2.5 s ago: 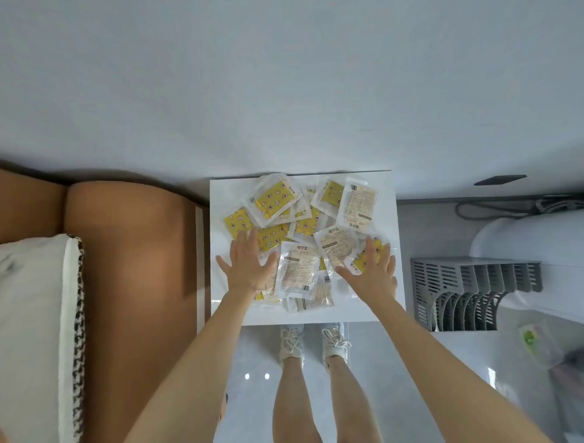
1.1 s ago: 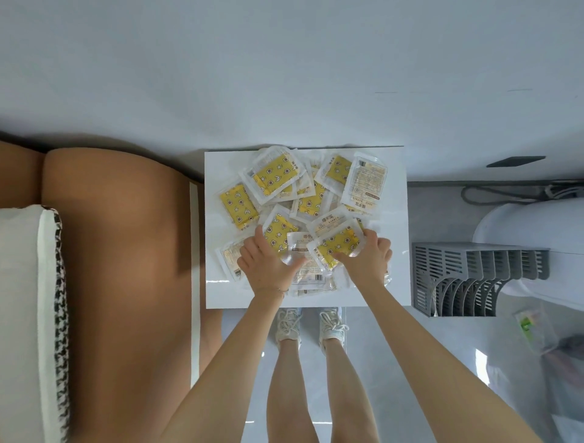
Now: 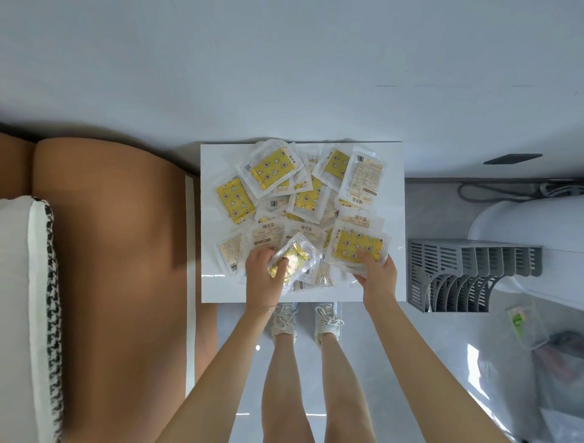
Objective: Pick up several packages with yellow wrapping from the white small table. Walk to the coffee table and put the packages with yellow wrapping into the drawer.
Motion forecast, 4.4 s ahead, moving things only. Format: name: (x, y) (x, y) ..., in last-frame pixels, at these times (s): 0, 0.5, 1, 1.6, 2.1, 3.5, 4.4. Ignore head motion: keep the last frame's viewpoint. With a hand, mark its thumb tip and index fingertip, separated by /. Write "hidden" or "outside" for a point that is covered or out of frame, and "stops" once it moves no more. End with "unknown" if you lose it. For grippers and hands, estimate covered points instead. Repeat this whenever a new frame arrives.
bunch of yellow packets, fanned: (292, 262) (312, 254) (315, 258) (284, 292) outside outside outside
bunch of yellow packets, stacked: (358, 247) (354, 264) (358, 267) (351, 293) (250, 404) outside outside
left hand: (287, 257)/(280, 266) (307, 255)/(300, 256) (310, 259)/(295, 251) (277, 289)/(271, 286) outside outside outside
right hand: (356, 251)/(364, 244) (355, 267)/(363, 260) (357, 271)/(365, 266) (353, 295)/(366, 275) (251, 414)/(254, 364) outside outside

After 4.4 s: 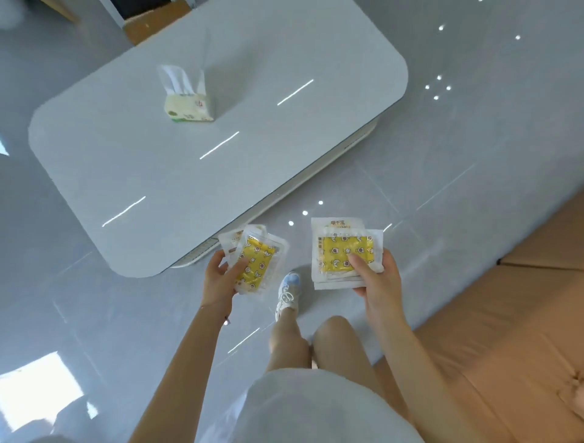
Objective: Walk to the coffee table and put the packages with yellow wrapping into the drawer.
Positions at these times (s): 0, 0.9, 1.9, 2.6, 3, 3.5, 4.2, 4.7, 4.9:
bunch of yellow packets, fanned: (255, 261) (246, 184) (236, 183) (236, 183) (236, 183) (236, 183) (236, 183) (237, 182) (247, 182)
bunch of yellow packets, stacked: (346, 254) (283, 153) (280, 156) (280, 156) (280, 156) (280, 156) (280, 156) (279, 163) (282, 167)
white drawer with wood-grain bottom: (297, 183) hidden hidden (286, 188) (298, 197) (303, 209) stops
left hand: (247, 260)/(241, 251) (240, 186)/(237, 188) (263, 196)/(245, 191) (261, 206)/(241, 198) (262, 211)/(241, 206) (270, 211)/(249, 205) (243, 185)/(222, 182) (240, 185)/(217, 183) (250, 188)/(224, 182)
right hand: (348, 256)/(358, 244) (286, 152)/(288, 149) (296, 198)/(291, 188) (282, 216)/(276, 198) (305, 238)/(294, 222) (324, 258)/(312, 241) (278, 162)/(278, 142) (273, 169)/(279, 137) (276, 173)/(283, 146)

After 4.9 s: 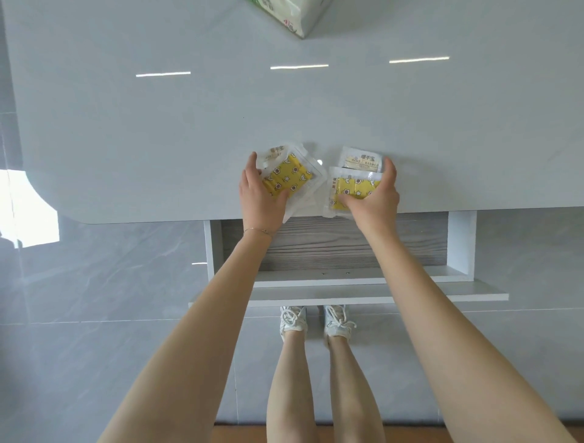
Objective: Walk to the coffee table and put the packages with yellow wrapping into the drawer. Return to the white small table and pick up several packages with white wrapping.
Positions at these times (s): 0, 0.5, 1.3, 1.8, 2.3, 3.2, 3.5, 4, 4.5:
bunch of yellow packets, fanned: (289, 176) (273, 252) (265, 238) (265, 235) (265, 235) hidden hidden hidden hidden
bunch of yellow packets, stacked: (356, 185) (345, 253) (320, 240) (321, 242) (321, 242) hidden hidden hidden hidden
left hand: (286, 190)/(253, 155) (267, 259)/(263, 242) (255, 243)/(239, 227) (271, 297)/(247, 254) outside outside outside outside outside
right hand: (340, 194)/(381, 158) (350, 255)/(356, 244) (328, 246)/(341, 232) (330, 278)/(344, 222) outside/(62, 374) outside outside outside outside

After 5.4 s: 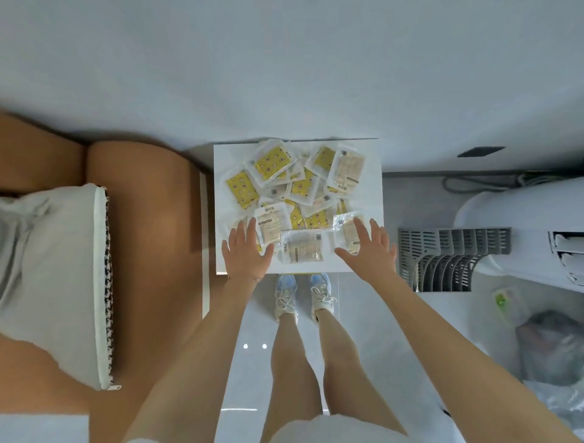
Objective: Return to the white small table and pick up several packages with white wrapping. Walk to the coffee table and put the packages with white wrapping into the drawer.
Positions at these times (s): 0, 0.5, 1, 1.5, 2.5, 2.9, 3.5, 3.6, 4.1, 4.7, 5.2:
bunch of white packets, fanned: (271, 222) (275, 216) (273, 212) (270, 214) (248, 245) (226, 285) outside outside outside outside outside
bunch of white packets, stacked: (348, 233) (347, 228) (359, 200) (335, 176) (304, 246) (289, 280) (193, 420) outside outside outside outside
left hand: (270, 242)/(251, 218) (274, 223)/(258, 201) (267, 216)/(260, 206) (266, 213)/(254, 202) (243, 244)/(231, 235) (222, 283)/(214, 272) outside outside outside outside outside
right hand: (337, 247)/(357, 216) (341, 236)/(358, 203) (360, 202)/(363, 198) (339, 177)/(347, 168) (305, 247)/(314, 236) (290, 279)/(303, 262) (199, 414)/(192, 392) outside/(162, 421) outside outside outside

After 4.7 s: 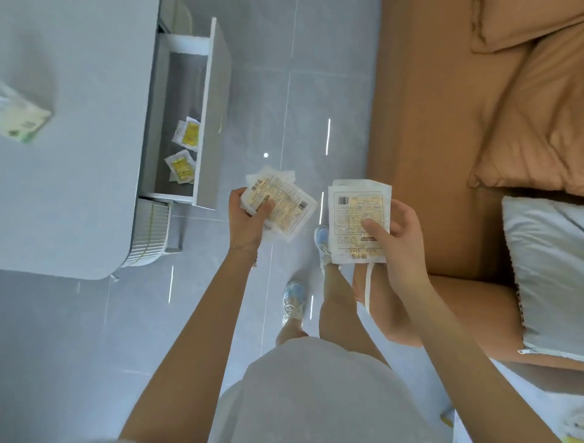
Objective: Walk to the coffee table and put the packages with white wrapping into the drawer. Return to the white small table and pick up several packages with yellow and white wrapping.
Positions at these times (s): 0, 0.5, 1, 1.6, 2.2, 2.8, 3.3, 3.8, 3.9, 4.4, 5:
bunch of white packets, fanned: (277, 204) (215, 125) (152, 98) (159, 110) (183, 139) (180, 142) (180, 142) (180, 142) (180, 142) hidden hidden
bunch of white packets, stacked: (359, 222) (286, 80) outside (157, 59) (186, 99) (188, 102) (188, 102) (188, 102) (188, 102) hidden hidden
left hand: (272, 202)/(255, 192) (210, 129)/(191, 129) (151, 103)/(139, 110) (160, 115)/(156, 121) (179, 144)/(176, 154) (163, 114)/(149, 124) (151, 88)/(125, 108) (192, 166)/(176, 201) (202, 200)/(190, 238) (287, 372)/(295, 415) outside
right hand: (365, 224)/(382, 205) (288, 77)/(301, 55) outside (158, 54)/(155, 53) (186, 94)/(193, 95) (161, 81)/(150, 76) (156, 64)/(131, 64) (176, 141)/(143, 155) (185, 176)/(152, 193) (239, 341)/(212, 369) outside

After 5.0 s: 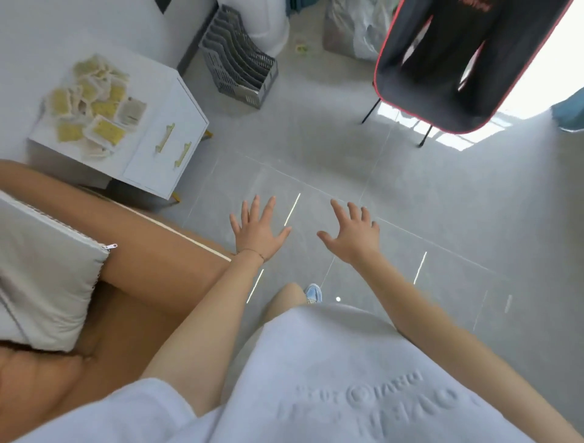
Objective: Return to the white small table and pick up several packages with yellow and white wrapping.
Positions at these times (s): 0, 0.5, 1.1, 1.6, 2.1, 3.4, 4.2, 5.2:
bunch of packets with yellow front: (107, 132) (107, 132) (107, 132) (107, 132) (107, 132) (98, 139) (90, 136) (94, 135)
bunch of packets with white printed front: (131, 111) (131, 111) (131, 111) (131, 111) (131, 111) (89, 59) (95, 64) (88, 85)
left hand: (288, 226)/(271, 196) (202, 144)/(180, 124) (112, 102)/(85, 92) (68, 94)/(45, 96) (102, 129)/(78, 131) (89, 138)/(85, 143) (82, 134)/(75, 134) (82, 133)/(78, 137)
right hand: (321, 230)/(336, 198) (241, 132)/(250, 104) (159, 70)/(156, 45) (111, 45)/(102, 27) (125, 94)/(128, 79) (91, 59)/(91, 58) (95, 60)/(102, 53) (86, 80)/(83, 73)

